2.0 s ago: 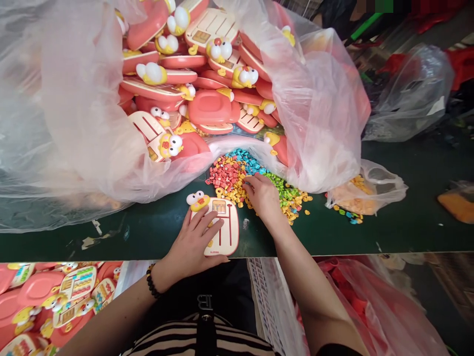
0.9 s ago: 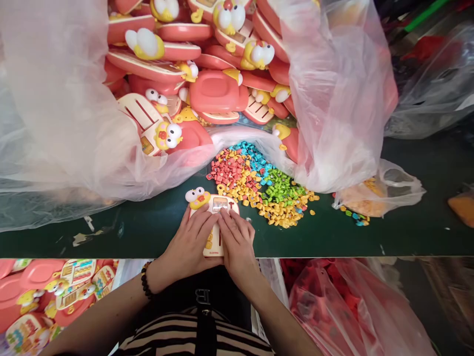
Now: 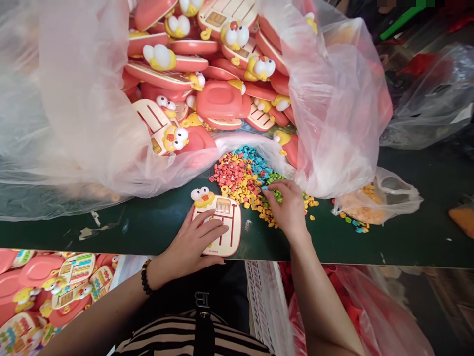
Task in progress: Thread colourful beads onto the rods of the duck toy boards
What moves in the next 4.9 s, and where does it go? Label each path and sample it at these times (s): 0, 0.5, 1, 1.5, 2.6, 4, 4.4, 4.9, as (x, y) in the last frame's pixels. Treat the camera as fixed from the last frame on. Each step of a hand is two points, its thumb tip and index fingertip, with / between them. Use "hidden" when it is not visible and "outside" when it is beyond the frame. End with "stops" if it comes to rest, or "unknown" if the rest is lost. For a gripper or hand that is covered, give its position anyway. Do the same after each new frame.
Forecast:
small blue bead: hidden hidden (239, 198) hidden (223, 225) (221, 242) stops
left hand: (223, 259)/(227, 228) (223, 255)/(228, 227) (224, 255)/(228, 226) (224, 254)/(228, 226) (225, 253)/(225, 215) (224, 252)/(224, 213) (224, 254)/(226, 220) (224, 253)/(226, 220)
right hand: (261, 189)/(261, 190) (241, 205)/(234, 193) (241, 198)/(232, 192) (236, 202)/(229, 201) (229, 228)/(220, 217) (239, 200)/(230, 194) (267, 184)/(263, 180) (233, 208)/(227, 199)

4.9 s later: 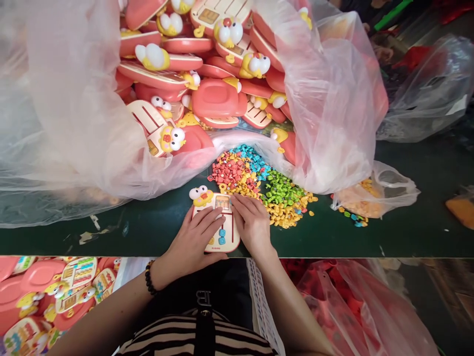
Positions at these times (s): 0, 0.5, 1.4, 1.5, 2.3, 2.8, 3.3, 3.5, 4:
small green bead: hidden hidden (235, 199) (234, 203) (232, 241) stops
right hand: (232, 207)/(225, 199) (226, 233)/(212, 223) (241, 202)/(236, 198) (236, 201)/(228, 199) (269, 183)/(265, 185) (234, 200)/(228, 199) (262, 185)/(257, 183) (262, 185)/(259, 181) (246, 209)/(237, 207)

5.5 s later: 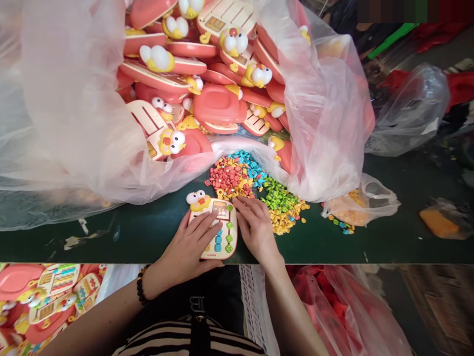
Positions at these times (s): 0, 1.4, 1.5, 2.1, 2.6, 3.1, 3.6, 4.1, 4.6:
cream and red duck toy board: (216, 227) (216, 227) (214, 227) (214, 227) (214, 227) (214, 227) (215, 226) (215, 225) (206, 235)
small yellow plastic piece: hidden (258, 215) (247, 226) (226, 248) (224, 248) (235, 210) (230, 204) hidden hidden
left hand: (222, 260)/(222, 226) (221, 257)/(223, 229) (219, 250)/(221, 232) (228, 244)/(222, 251) (224, 244)/(221, 252) (214, 258)/(217, 231) (216, 258)/(219, 224) (215, 258)/(219, 225) (208, 259)/(211, 239)
right hand: (238, 212)/(229, 202) (260, 211)/(256, 210) (249, 224)/(247, 221) (227, 253)/(226, 243) (223, 248)/(220, 244) (238, 212)/(233, 209) (232, 206)/(227, 203) (238, 215)/(227, 198) (236, 216)/(225, 205)

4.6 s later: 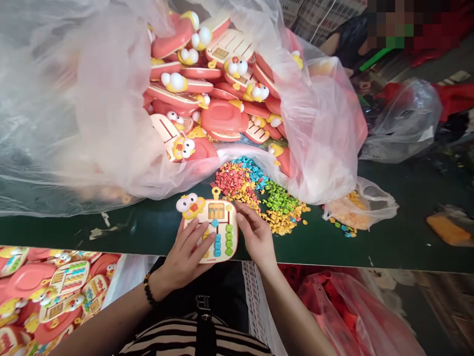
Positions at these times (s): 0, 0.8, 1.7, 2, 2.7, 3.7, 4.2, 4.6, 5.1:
cream and red duck toy board: (212, 229) (53, 299) (71, 279) stops
cream and red duck toy board: (167, 137) (167, 137) (180, 139) (241, 233) (214, 231) (219, 233) stops
left hand: (213, 254)/(216, 235) (82, 304)/(43, 310) (192, 134)/(180, 118) (207, 223)/(222, 227) (226, 253)/(229, 237) (227, 260)/(231, 238) (226, 260)/(229, 241) (222, 262)/(224, 235) (225, 267)/(219, 222)
right hand: (239, 214)/(230, 203) (186, 258)/(176, 246) (238, 251)/(228, 245) (271, 240)/(266, 231) (262, 206)/(257, 203) (236, 227)/(226, 216) (230, 223)/(222, 223) (256, 201)/(249, 196) (260, 200)/(258, 200)

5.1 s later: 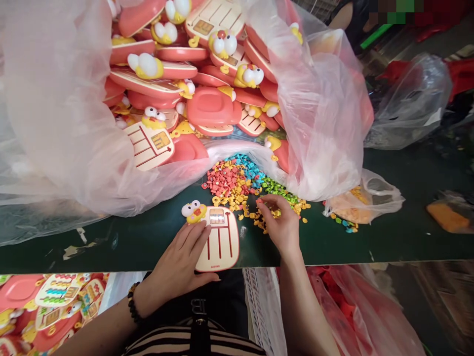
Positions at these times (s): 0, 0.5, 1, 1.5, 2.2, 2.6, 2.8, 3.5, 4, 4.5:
left hand: (219, 276)/(212, 228) (217, 270)/(207, 228) (216, 284)/(208, 246) (214, 282)/(207, 247) (221, 284)/(221, 238) (224, 280)/(217, 231) (224, 273)/(211, 233) (215, 261)/(209, 230) (219, 268)/(216, 243) (222, 267)/(220, 236)
right hand: (256, 201)/(254, 201) (227, 215)/(221, 205) (234, 227)/(228, 216) (234, 233)/(229, 230) (242, 204)/(239, 206) (236, 215)/(232, 215) (236, 216)/(232, 212) (218, 237)/(205, 224) (252, 190)/(249, 190) (232, 222)/(225, 211)

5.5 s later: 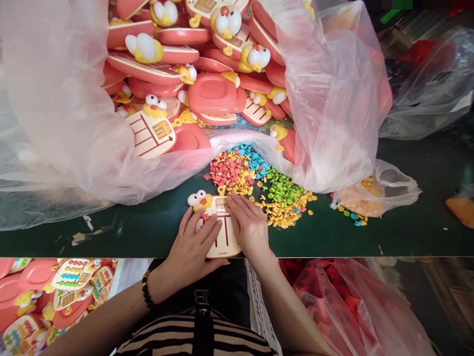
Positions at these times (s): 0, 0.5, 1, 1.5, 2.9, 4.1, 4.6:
left hand: (227, 258)/(222, 224) (223, 252)/(216, 219) (229, 266)/(231, 223) (228, 256)/(224, 221) (228, 262)/(221, 238) (225, 264)/(230, 227) (224, 259)/(225, 218)
right hand: (232, 210)/(224, 200) (221, 235)/(219, 213) (251, 205)/(245, 195) (234, 211)/(229, 204) (231, 235)/(228, 218) (237, 220)/(232, 207) (226, 241)/(213, 221)

